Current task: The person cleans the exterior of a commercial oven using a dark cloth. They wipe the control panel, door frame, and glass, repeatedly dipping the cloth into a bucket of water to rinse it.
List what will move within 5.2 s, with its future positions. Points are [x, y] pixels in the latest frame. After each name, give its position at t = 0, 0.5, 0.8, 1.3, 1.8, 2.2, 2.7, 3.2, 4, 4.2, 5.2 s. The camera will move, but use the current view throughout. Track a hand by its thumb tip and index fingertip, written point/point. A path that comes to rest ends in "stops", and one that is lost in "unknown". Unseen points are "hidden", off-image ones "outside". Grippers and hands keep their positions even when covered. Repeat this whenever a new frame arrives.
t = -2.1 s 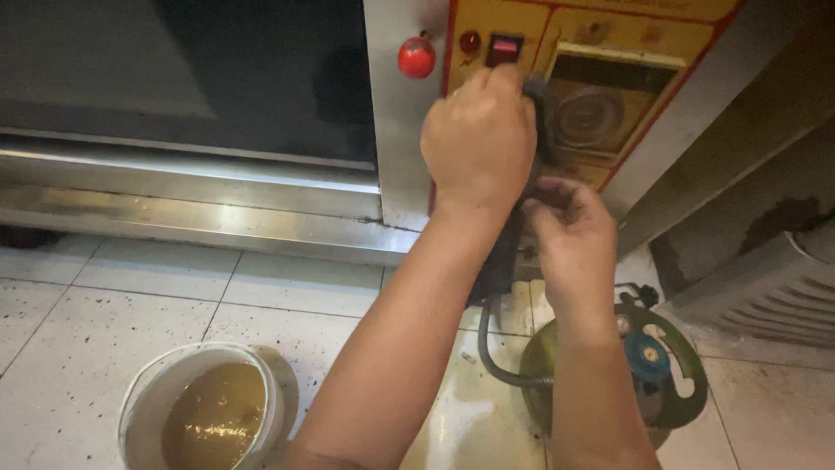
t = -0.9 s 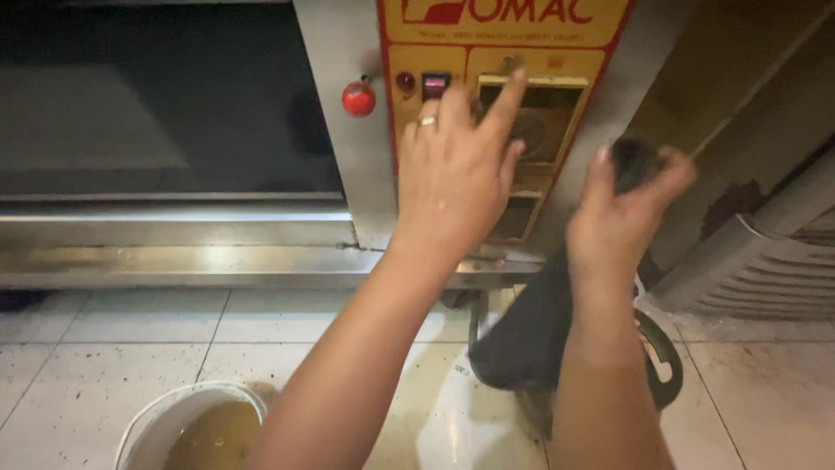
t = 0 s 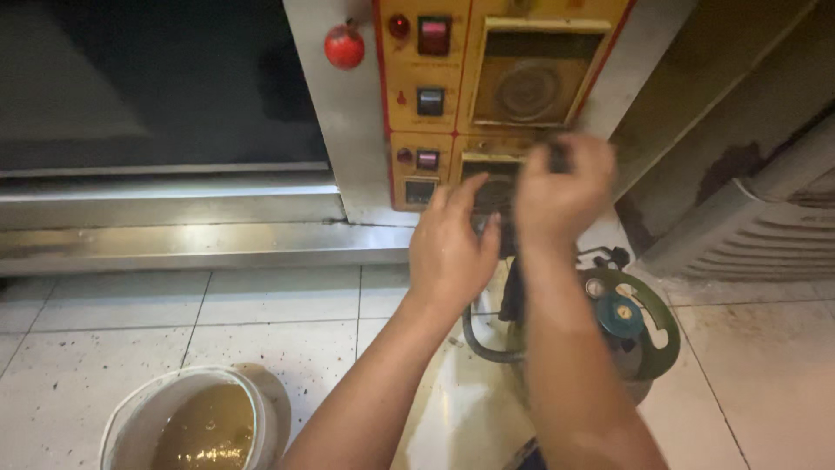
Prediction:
dark grey cloth: [524, 235] [528, 222] [508, 224] [491, 218] [491, 256] [509, 264] [482, 251] [494, 265] [488, 255] [491, 254] [492, 262]
left hand: [484, 219]/[479, 178] [448, 194]/[448, 176] [440, 200]/[443, 172] [433, 219]/[437, 171] [449, 228]/[442, 176] [454, 234]/[444, 181] [452, 238]/[444, 180] [452, 242]/[441, 185] [450, 238]/[438, 179] [450, 240]/[437, 181] [452, 243]/[439, 186]
right hand: [546, 145]/[557, 138] [474, 170]/[481, 135] [491, 172]/[498, 132] [492, 185]/[499, 145] [527, 186]/[529, 157] [549, 184]/[549, 163] [510, 198]/[503, 160] [529, 188]/[523, 151] [519, 208]/[520, 155] [532, 201]/[536, 147] [531, 202]/[536, 142]

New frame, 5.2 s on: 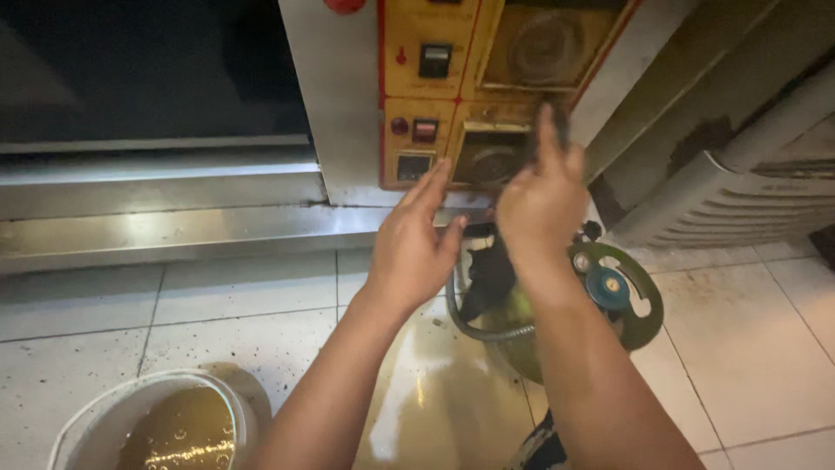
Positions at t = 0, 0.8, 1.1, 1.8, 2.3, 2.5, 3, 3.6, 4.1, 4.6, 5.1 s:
dark grey cloth: [498, 242] [443, 224] [439, 135] [425, 106] [400, 109] [415, 105] [401, 137] [386, 144] [404, 160] [414, 150] [395, 169]
left hand: [460, 223]/[444, 160] [429, 221]/[425, 195] [404, 147]/[406, 100] [412, 50]/[410, 18] [359, 57]/[351, 21] [374, 48]/[367, 19] [425, 67]/[420, 38] [362, 113]/[354, 88] [413, 109]/[408, 89] [413, 107]/[400, 93] [355, 135]/[341, 122]
right hand: [537, 176]/[546, 110] [464, 182]/[465, 150] [435, 196]/[439, 159] [447, 189]/[444, 163] [446, 173]/[449, 144] [450, 168]/[452, 138] [462, 154]/[463, 134] [468, 147]/[471, 125] [466, 152]/[468, 131] [475, 152]/[480, 128] [474, 151]/[477, 125]

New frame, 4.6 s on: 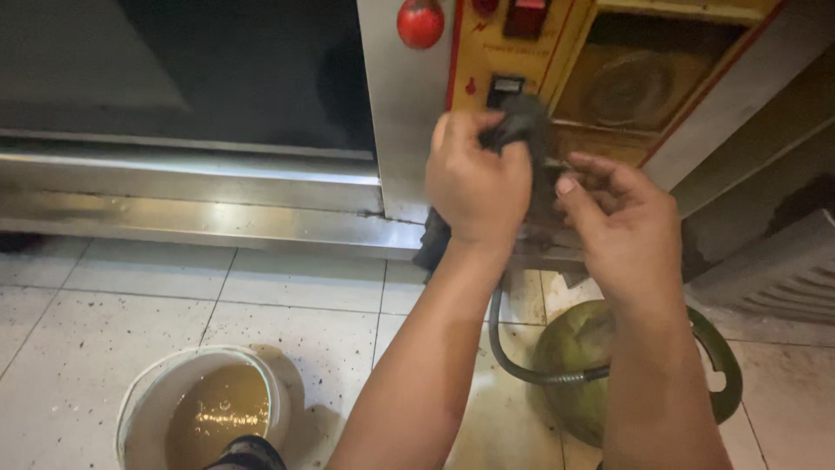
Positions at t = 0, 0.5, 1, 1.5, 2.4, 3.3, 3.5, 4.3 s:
dark grey cloth: [498, 176] [475, 192] [480, 198] [471, 194] [501, 175] [486, 177] [500, 158] [453, 230]
left hand: [504, 135]/[494, 121] [442, 156]/[431, 142] [461, 157]/[454, 143] [427, 156]/[418, 138] [468, 143]/[461, 125] [454, 124]/[440, 106] [465, 110]/[451, 88] [434, 182]/[429, 169]
right hand: [561, 185]/[569, 161] [560, 184]/[567, 158] [524, 199]/[534, 171] [529, 192]/[538, 167] [530, 196]/[539, 170] [542, 191]/[552, 163] [542, 188]/[551, 158] [477, 247]/[491, 211]

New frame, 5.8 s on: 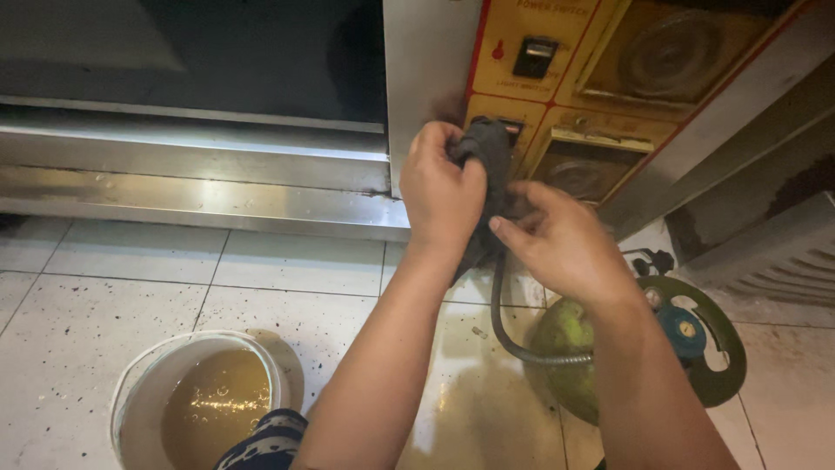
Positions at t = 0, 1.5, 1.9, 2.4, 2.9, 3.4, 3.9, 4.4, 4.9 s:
dark grey cloth: [485, 189] [474, 204] [495, 196] [504, 218] [510, 199] [494, 201] [499, 205] [451, 222] [453, 222]
left hand: [467, 156]/[455, 138] [448, 169]/[439, 159] [486, 181]/[475, 174] [504, 175]/[494, 182] [490, 166]/[482, 172] [476, 161]/[468, 169] [487, 165]/[476, 174] [433, 195]/[428, 192] [435, 184]/[428, 170]
right hand: [492, 226]/[513, 190] [502, 229]/[513, 194] [501, 238]/[514, 209] [524, 234]/[545, 201] [514, 213]/[530, 178] [500, 208]/[514, 175] [506, 206]/[521, 173] [453, 244]/[470, 190] [454, 256]/[469, 199]

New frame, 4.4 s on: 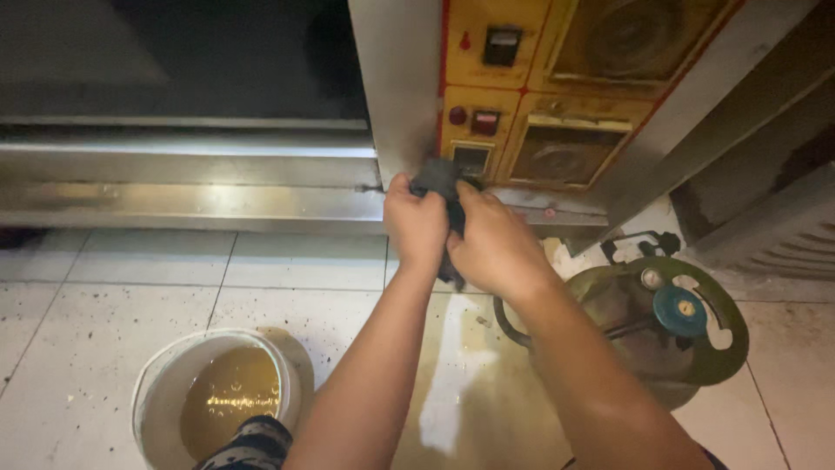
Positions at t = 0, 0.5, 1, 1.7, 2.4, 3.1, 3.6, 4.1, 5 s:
dark grey cloth: [447, 211] [449, 212] [451, 206] [457, 214] [439, 221] [453, 216] [450, 217] [457, 213] [496, 207]
left hand: [429, 185]/[424, 183] [431, 174]/[423, 161] [437, 173]/[427, 166] [447, 197]/[434, 191] [428, 192]/[415, 187] [446, 194]/[431, 190] [443, 189]/[431, 187] [445, 189]/[435, 186] [492, 194]/[477, 185]
right hand: [450, 234]/[466, 179] [451, 246]/[465, 189] [450, 241]/[465, 196] [455, 248]/[473, 200] [444, 248]/[459, 196] [450, 247]/[460, 209] [446, 252]/[457, 219] [446, 252]/[460, 216] [490, 247]/[508, 212]

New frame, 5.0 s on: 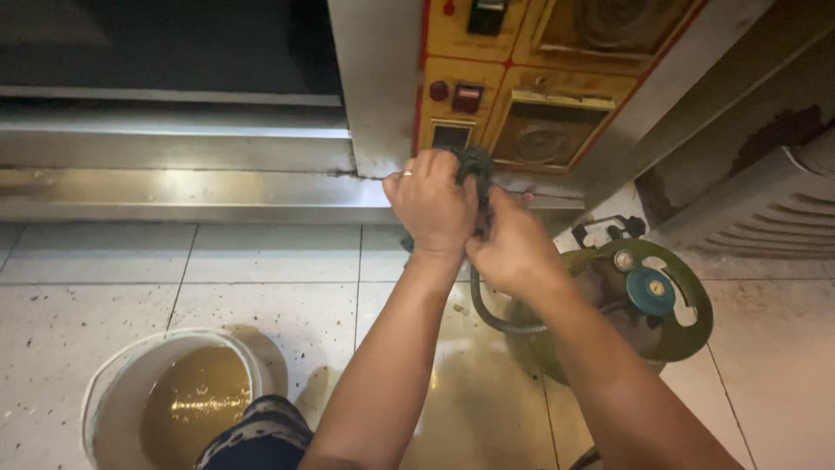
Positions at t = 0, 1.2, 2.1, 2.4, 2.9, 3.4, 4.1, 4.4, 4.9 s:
dark grey cloth: [472, 196] [502, 161] [481, 228] [465, 217] [474, 231] [441, 236] [494, 237] [453, 240] [414, 231]
left hand: [468, 183]/[453, 174] [475, 147]/[470, 128] [446, 187]/[435, 165] [451, 198]/[450, 188] [471, 219]/[466, 193] [441, 235]/[440, 218] [486, 228]/[498, 193] [454, 229]/[458, 204] [406, 231]/[410, 216]
right hand: [468, 237]/[485, 201] [487, 218]/[509, 151] [517, 177]/[543, 175] [505, 174]/[507, 168] [524, 168]/[526, 172] [485, 172]/[493, 181] [554, 177]/[567, 183] [508, 172]/[517, 178] [451, 174]/[451, 180]

